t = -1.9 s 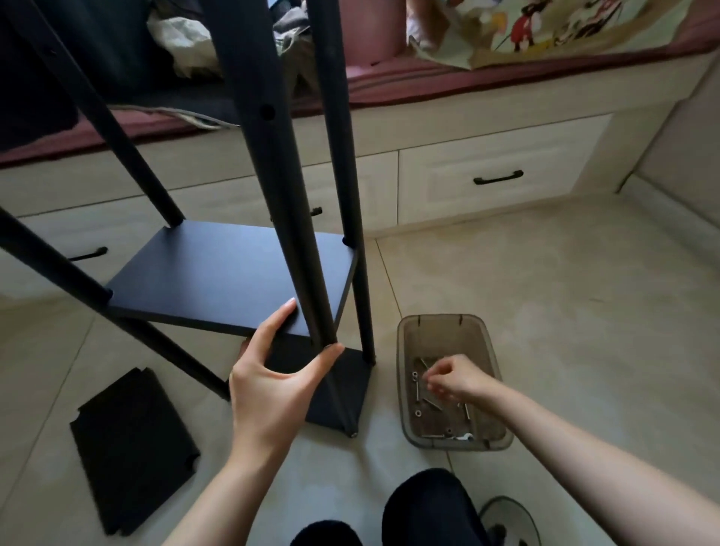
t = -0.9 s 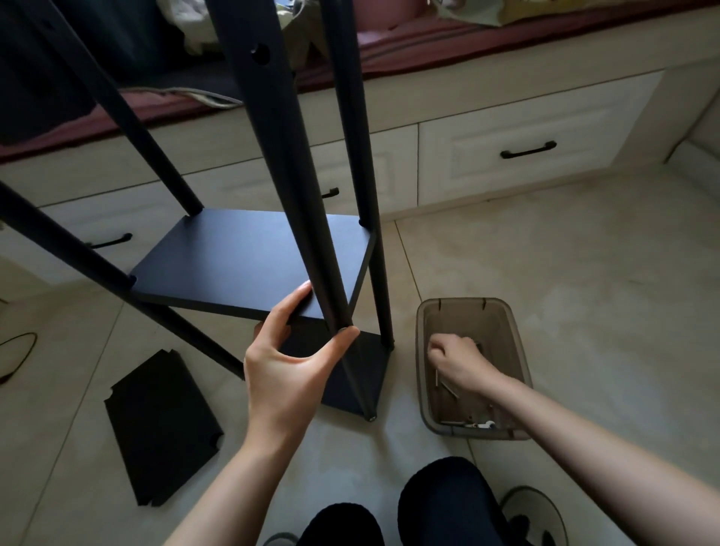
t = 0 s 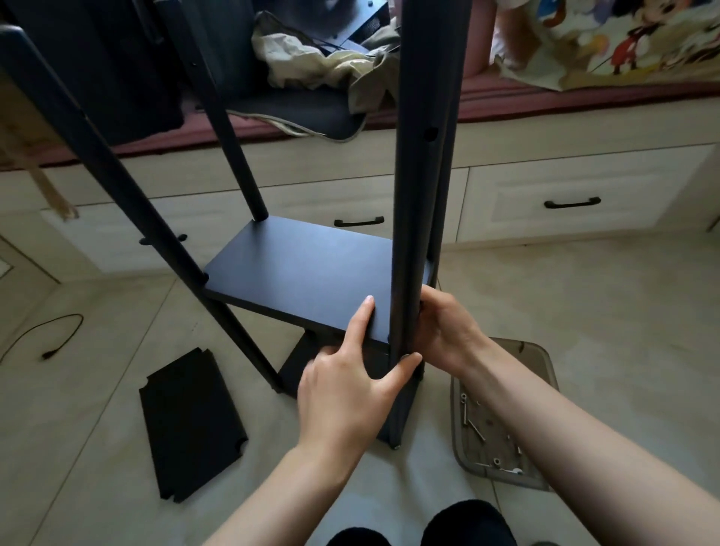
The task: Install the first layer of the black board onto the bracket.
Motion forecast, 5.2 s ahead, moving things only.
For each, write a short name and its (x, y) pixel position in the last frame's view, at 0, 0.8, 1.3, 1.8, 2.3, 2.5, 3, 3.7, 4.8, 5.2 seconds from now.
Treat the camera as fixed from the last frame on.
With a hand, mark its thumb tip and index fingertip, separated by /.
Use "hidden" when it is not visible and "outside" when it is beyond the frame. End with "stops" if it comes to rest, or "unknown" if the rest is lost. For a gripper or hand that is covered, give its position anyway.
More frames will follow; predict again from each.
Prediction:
black shelf rack with four poles: (315, 276) (306, 272) (244, 278) (138, 330) (26, 422) (31, 461) (41, 509) outside outside outside
left hand: (422, 354)/(369, 290) (404, 364)/(411, 315) (337, 348)/(334, 257) (203, 362)/(173, 330) (42, 451)/(2, 428) (32, 500)/(9, 479) (50, 544)/(12, 491) outside outside outside
right hand: (396, 286)/(371, 289) (389, 277)/(377, 285) (342, 246)/(308, 275) (190, 259)/(198, 293) (65, 350)/(81, 369) (51, 406)/(88, 418) (38, 467)/(69, 480) outside outside outside

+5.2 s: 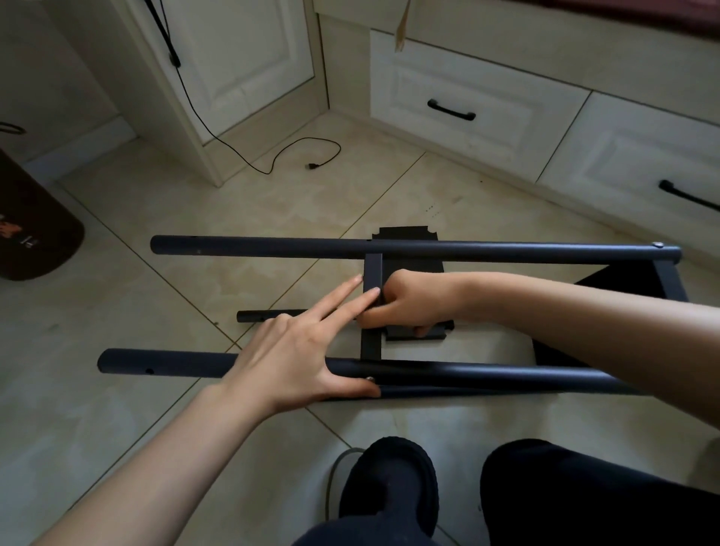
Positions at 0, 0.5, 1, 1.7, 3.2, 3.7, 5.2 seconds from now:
left hand: (383, 399)/(382, 282) (385, 395)/(379, 284) (380, 400)/(370, 305) (381, 387)/(372, 298) stops
right hand: (351, 316)/(376, 322) (386, 261)/(399, 248) (376, 260)/(405, 248) (403, 241)/(400, 239) (396, 332)/(377, 329) (392, 335)/(379, 331) (367, 349)/(368, 353)

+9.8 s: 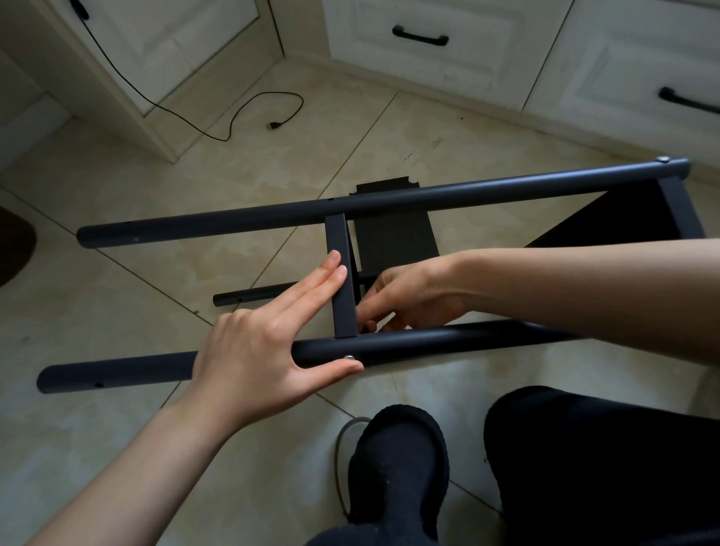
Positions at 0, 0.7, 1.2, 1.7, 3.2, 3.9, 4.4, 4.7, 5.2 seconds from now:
right hand: (345, 323)/(353, 335) (352, 321)/(348, 328) (350, 323)/(357, 335) (351, 320)/(346, 331) (349, 323)/(353, 331) (353, 322)/(370, 331) (354, 325)/(366, 333) stops

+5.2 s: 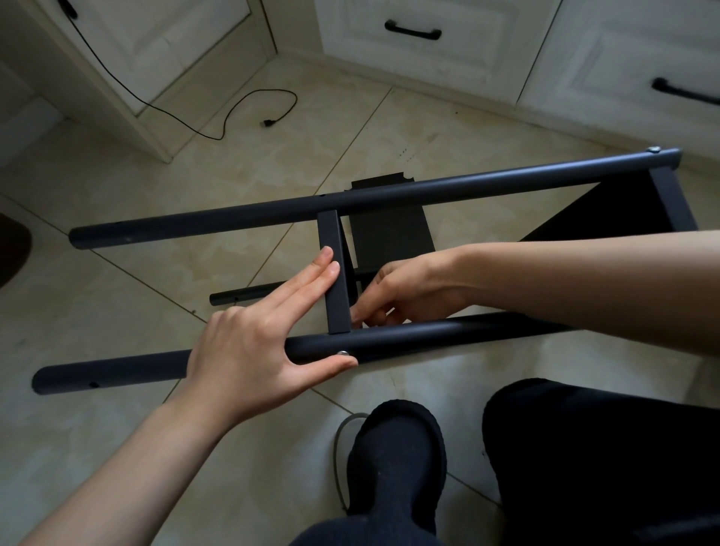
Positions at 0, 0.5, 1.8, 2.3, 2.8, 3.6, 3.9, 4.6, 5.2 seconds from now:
black shelf rack with four poles: (338, 287) (338, 287) (338, 287) (337, 287) (336, 287) (337, 285) (335, 287) (340, 281) (387, 205)
left hand: (357, 358)/(337, 261) (357, 358)/(337, 260) (357, 356)/(338, 259) (356, 354)/(337, 257) (358, 357)/(337, 259) (344, 360)/(320, 286) (291, 354)/(285, 351) (296, 332)/(283, 330) (314, 204)/(283, 191)
right hand: (346, 317)/(357, 327) (346, 319)/(353, 330) (341, 320)/(348, 331) (349, 318)/(352, 327) (344, 321)/(355, 326) (394, 245)/(388, 264) (399, 181)/(384, 192) (411, 190)/(385, 181) (512, 108)/(485, 94)

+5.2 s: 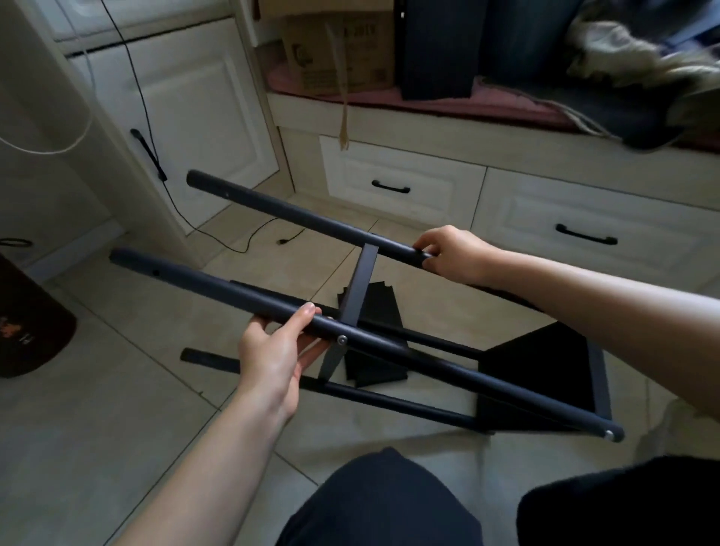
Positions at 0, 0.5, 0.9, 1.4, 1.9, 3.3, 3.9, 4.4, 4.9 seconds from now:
black shelf rack with four poles: (352, 310) (456, 240) (573, 254) (570, 269) (553, 284) (566, 279) (565, 279) (578, 281) (565, 284)
left hand: (306, 309)/(289, 301) (430, 206)/(411, 189) (551, 227)/(546, 199) (533, 266)/(534, 236) (482, 306)/(492, 275) (554, 365)/(586, 302) (553, 359)/(590, 302) (633, 384)/(597, 306) (641, 382)/(605, 308)
right hand: (425, 257)/(413, 247) (556, 263)/(553, 248) (643, 336)/(660, 321) (608, 371)/(629, 360) (593, 364)/(592, 361) (689, 324)/(679, 307) (681, 320)/(678, 303) (685, 324)/(678, 305) outside

